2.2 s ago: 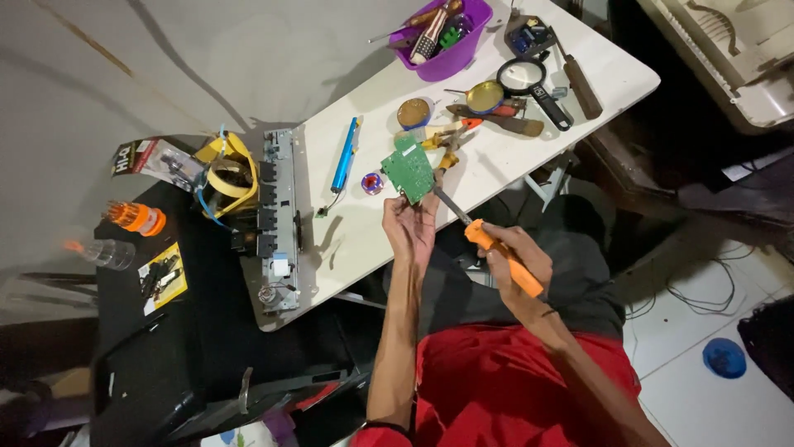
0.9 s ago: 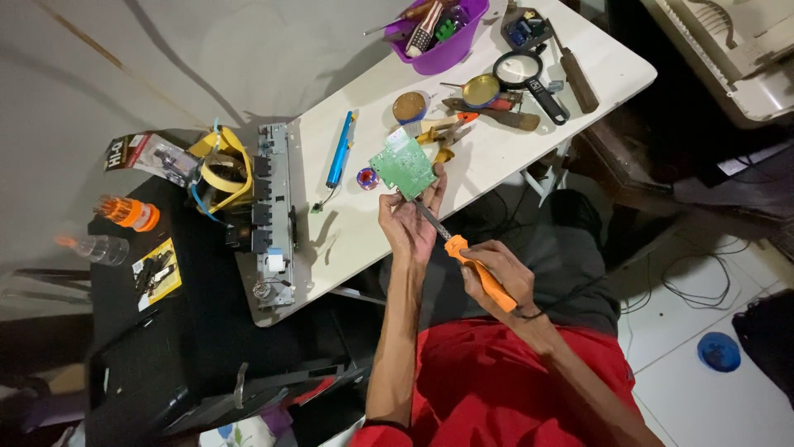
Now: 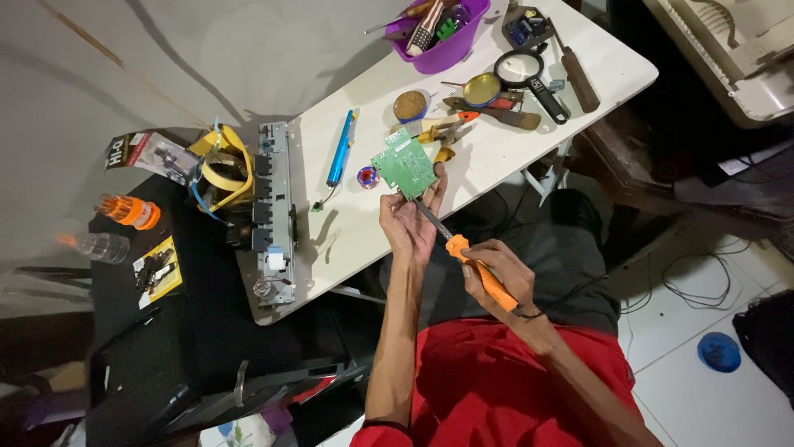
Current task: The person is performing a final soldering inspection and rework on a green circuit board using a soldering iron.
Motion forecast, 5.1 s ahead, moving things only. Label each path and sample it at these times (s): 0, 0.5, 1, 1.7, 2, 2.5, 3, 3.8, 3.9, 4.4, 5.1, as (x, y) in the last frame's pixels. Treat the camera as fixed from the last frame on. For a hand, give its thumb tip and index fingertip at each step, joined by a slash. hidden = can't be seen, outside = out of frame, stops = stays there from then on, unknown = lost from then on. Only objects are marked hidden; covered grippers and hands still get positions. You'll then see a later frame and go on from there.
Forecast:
left hand: (404, 194)/(420, 163) (404, 193)/(421, 163) (407, 195)/(422, 165) (409, 191)/(424, 165) (410, 189)/(421, 168) (410, 191)/(413, 188) (410, 189)/(416, 180) (409, 190)/(415, 183) (408, 192)/(413, 188) (407, 189)/(412, 192) (410, 189)/(415, 181)

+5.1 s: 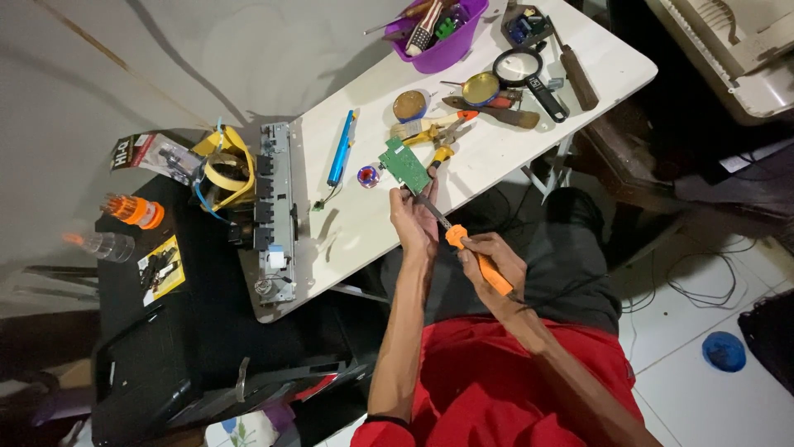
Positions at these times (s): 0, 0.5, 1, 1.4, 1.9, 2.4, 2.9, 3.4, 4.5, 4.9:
orange-handled soldering iron: (466, 247) (472, 241) (472, 242) (470, 242) (479, 233) (476, 237) (487, 227) (470, 236) stops
right hand: (464, 249)/(463, 244) (470, 242)/(469, 238) (470, 243)/(468, 239) (467, 244)/(467, 237) (478, 233)/(473, 229) (473, 236)/(472, 229) (489, 229)/(483, 215) (466, 241)/(459, 229) stops

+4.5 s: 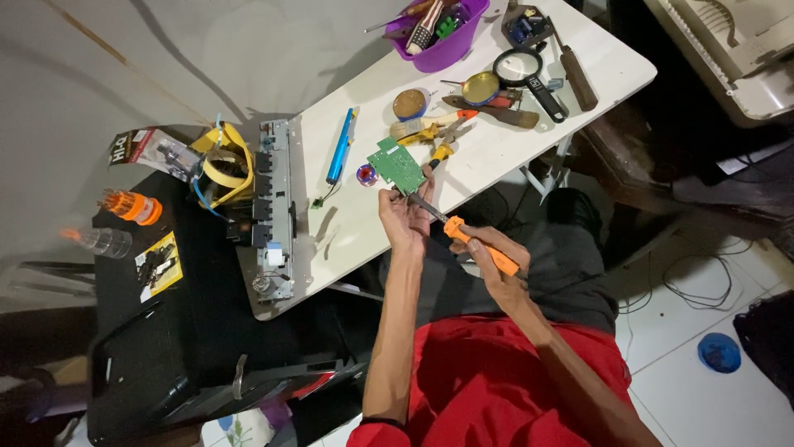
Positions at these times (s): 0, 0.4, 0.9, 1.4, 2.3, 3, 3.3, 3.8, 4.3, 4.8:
orange-handled soldering iron: (466, 236) (468, 235) (467, 235) (465, 236) (467, 233) (461, 240) (475, 236) (485, 227) (480, 223) (479, 223)
right hand: (466, 239)/(458, 227) (467, 236)/(460, 223) (472, 239)/(463, 225) (468, 240)/(461, 224) (469, 235)/(461, 220) (457, 247)/(455, 229) (461, 248)/(466, 231) (484, 227)/(484, 220) (479, 219)/(481, 221) (480, 220)/(481, 220)

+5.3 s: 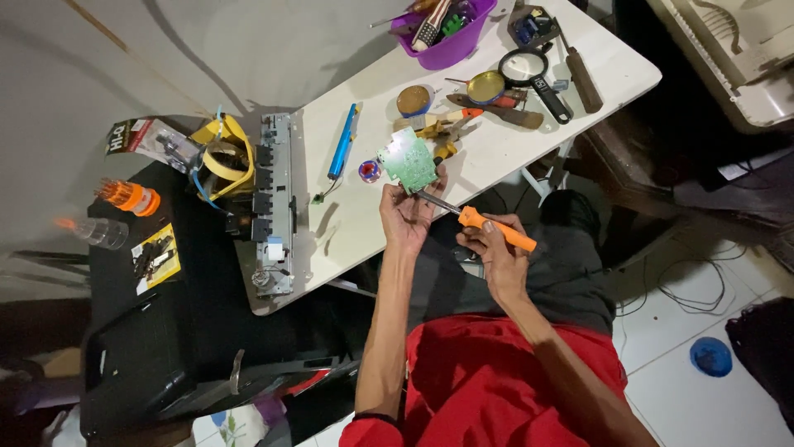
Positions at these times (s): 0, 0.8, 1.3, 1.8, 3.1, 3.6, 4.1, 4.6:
orange-handled soldering iron: (483, 223) (481, 225) (481, 225) (483, 224) (480, 235) (469, 245) stops
right hand: (485, 223)/(484, 220) (485, 224)/(483, 221) (485, 225)/(484, 222) (486, 223)/(485, 224) (472, 248)/(476, 235) (465, 254)/(464, 241) (463, 256)/(462, 243) (461, 259)/(458, 245)

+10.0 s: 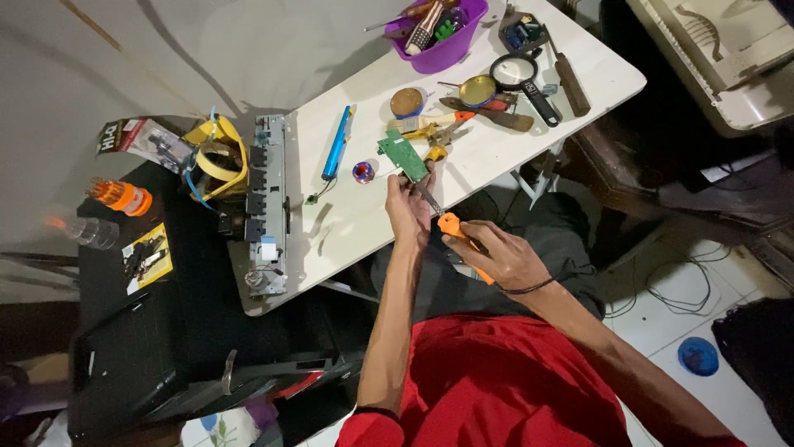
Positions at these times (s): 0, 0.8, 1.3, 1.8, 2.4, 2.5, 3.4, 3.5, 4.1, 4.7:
orange-handled soldering iron: (459, 237) (478, 229) (467, 231) stops
left hand: (406, 173)/(410, 174) (400, 181)/(405, 169) (402, 179)/(406, 168) (402, 181)/(408, 171) (403, 182)/(409, 170) (404, 181)/(410, 168) (406, 178)/(408, 169) (404, 178)/(405, 169) (403, 179)/(401, 163) (406, 183)/(402, 159)
right hand: (465, 246)/(451, 239) (472, 233)/(478, 217) (462, 238)/(468, 221) (463, 239)/(467, 223) stops

